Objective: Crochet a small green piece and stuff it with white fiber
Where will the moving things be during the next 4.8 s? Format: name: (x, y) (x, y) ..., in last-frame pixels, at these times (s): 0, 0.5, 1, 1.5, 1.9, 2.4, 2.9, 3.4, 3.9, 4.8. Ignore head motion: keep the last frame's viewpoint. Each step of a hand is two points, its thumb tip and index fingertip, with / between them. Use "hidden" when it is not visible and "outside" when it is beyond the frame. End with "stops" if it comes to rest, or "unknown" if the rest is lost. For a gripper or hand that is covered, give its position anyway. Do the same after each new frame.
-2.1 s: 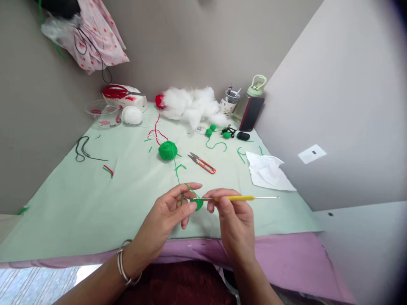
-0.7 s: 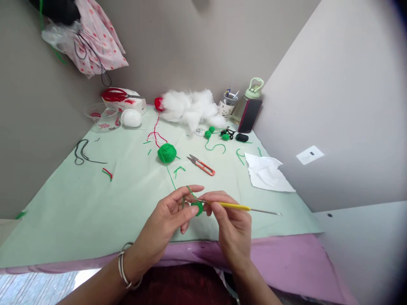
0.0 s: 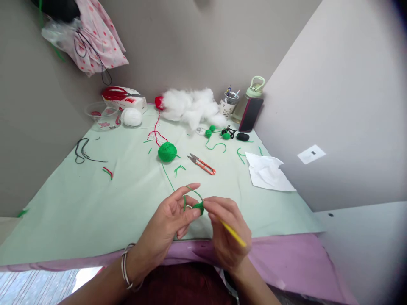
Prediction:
yellow-handled crochet hook: (231, 231) (243, 205) (241, 234) (234, 240) (247, 212) (249, 220) (239, 200) (248, 227) (230, 235) (215, 244)
small green crochet piece: (198, 208) (195, 206) (199, 208) (192, 204) (193, 204) (192, 201) (195, 207) (191, 202) (195, 206) (199, 203)
left hand: (206, 206)/(201, 185) (201, 206)/(199, 184) (205, 206)/(203, 188) (198, 207)/(196, 189) (200, 202)/(201, 185) (197, 198)/(201, 186) (198, 206)/(200, 189) (198, 200)/(199, 186) (200, 198)/(202, 187) (203, 203)/(201, 186)
right hand: (213, 212)/(202, 204) (223, 203)/(213, 204) (217, 214)/(207, 209) (209, 220)/(198, 213) (226, 205)/(215, 206) (221, 209)/(212, 204) (225, 200)/(213, 202) (221, 213)/(211, 208) (211, 215)/(202, 205) (205, 216)/(195, 205)

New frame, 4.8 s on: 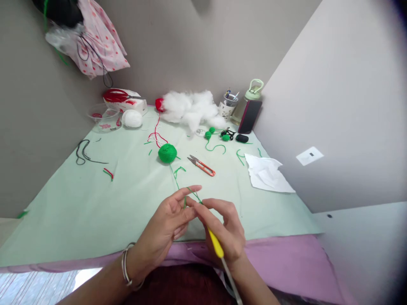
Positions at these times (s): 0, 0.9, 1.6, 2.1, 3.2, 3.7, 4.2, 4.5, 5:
yellow-handled crochet hook: (216, 244) (236, 204) (209, 245) (229, 226) (241, 236) (210, 249) (243, 209) (237, 211) (245, 213)
small green crochet piece: (200, 204) (198, 207) (197, 206) (195, 205) (192, 204) (198, 206) (189, 203) (195, 207) (190, 203)
left hand: (204, 203)/(201, 187) (201, 204)/(203, 189) (202, 205)/(197, 184) (203, 204)/(199, 184) (196, 203)/(194, 187) (203, 205)/(199, 184) (193, 200)/(194, 182) (199, 203)/(202, 189) (196, 200)/(198, 187)
right hand: (205, 216)/(196, 206) (219, 199)/(210, 200) (204, 217)/(191, 208) (206, 210)/(197, 203) (215, 220)/(203, 215) (205, 220)/(192, 211) (223, 203)/(212, 203) (214, 203)/(204, 202) (220, 207)/(211, 204)

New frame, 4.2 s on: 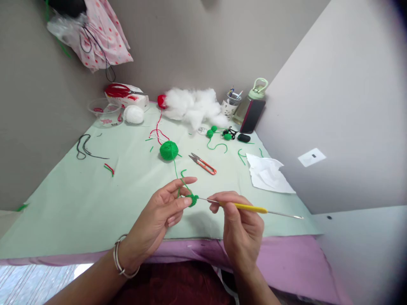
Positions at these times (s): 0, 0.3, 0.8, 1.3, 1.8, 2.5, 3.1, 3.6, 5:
yellow-handled crochet hook: (248, 208) (242, 209) (250, 212) (240, 199) (217, 244) (238, 196) (230, 231) (257, 209) (251, 214)
small green crochet piece: (192, 200) (198, 204) (193, 200) (198, 205) (200, 203) (196, 212) (197, 204) (189, 195) (197, 204)
left hand: (197, 197)/(197, 179) (203, 200)/(205, 186) (199, 198)/(201, 184) (199, 201)/(201, 186) (203, 201)/(202, 186) (204, 211)/(210, 192) (200, 195)/(202, 185) (196, 190)/(196, 179) (203, 200)/(197, 176)
right hand: (227, 201)/(216, 201) (218, 201)/(208, 200) (224, 205)/(215, 201) (227, 198)/(216, 201) (207, 216)/(196, 208) (231, 196)/(220, 201) (212, 212)/(203, 202) (232, 201)/(222, 200) (227, 207)/(216, 207)

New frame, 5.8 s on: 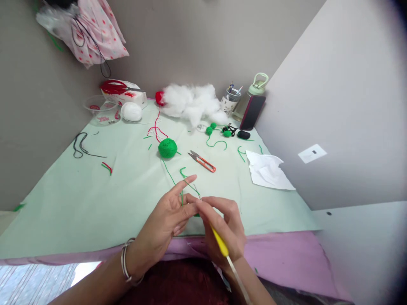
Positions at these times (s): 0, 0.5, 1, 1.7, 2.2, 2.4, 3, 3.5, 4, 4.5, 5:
yellow-handled crochet hook: (221, 242) (236, 203) (223, 230) (244, 201) (235, 195) (240, 195) (222, 244) (239, 211) (244, 204) (243, 200) (235, 229)
small green crochet piece: (197, 212) (197, 203) (194, 204) (192, 200) (198, 203) (196, 203) (194, 202) (199, 204) (191, 199) (196, 203) (197, 204)
left hand: (205, 200)/(196, 175) (205, 202)/(196, 174) (205, 202)/(194, 174) (199, 196)/(199, 179) (201, 200)/(201, 182) (199, 200)/(200, 181) (198, 204)/(197, 183) (205, 202)/(203, 179) (200, 198)/(200, 180) (198, 201)/(202, 185) (201, 199)/(202, 183)
right hand: (207, 214)/(200, 202) (216, 197)/(206, 197) (205, 208)/(195, 201) (223, 195)/(214, 197) (221, 193)/(212, 197) (226, 194)/(215, 199) (205, 215)/(193, 207) (214, 202)/(205, 201) (220, 199)/(212, 200) (223, 197)/(212, 200) (212, 210)/(201, 204)

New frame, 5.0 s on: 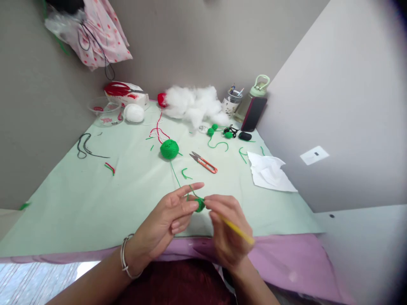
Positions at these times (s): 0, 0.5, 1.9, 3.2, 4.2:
yellow-handled crochet hook: (237, 230) (215, 239) (235, 210) (241, 231) (224, 232)
left hand: (202, 200)/(203, 184) (204, 199)/(202, 180) (204, 203)/(203, 184) (194, 204)/(196, 187) (199, 197)/(203, 187)
right hand: (213, 210)/(202, 205) (206, 210)/(195, 203) (211, 202)/(202, 201) (212, 216)/(200, 212) (207, 210)/(197, 202)

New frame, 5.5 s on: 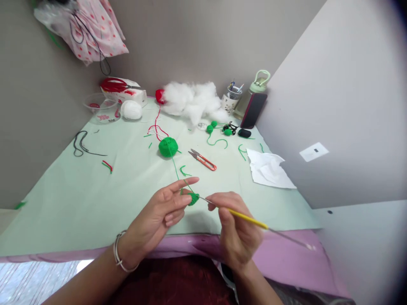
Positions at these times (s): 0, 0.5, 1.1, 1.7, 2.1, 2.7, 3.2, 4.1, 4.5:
yellow-handled crochet hook: (248, 219) (226, 230) (237, 194) (248, 209) (218, 233) (234, 193) (216, 240) (233, 204) (239, 197)
small green crochet piece: (192, 197) (195, 205) (194, 202) (191, 196) (193, 200) (197, 203) (199, 199) (197, 203) (193, 203)
right hand: (219, 206)/(208, 201) (208, 208)/(198, 200) (223, 192)/(212, 195) (221, 200)/(211, 197) (203, 209)/(194, 199) (221, 191)/(209, 195) (203, 211)/(194, 202) (213, 198)/(203, 197) (221, 195)/(209, 197)

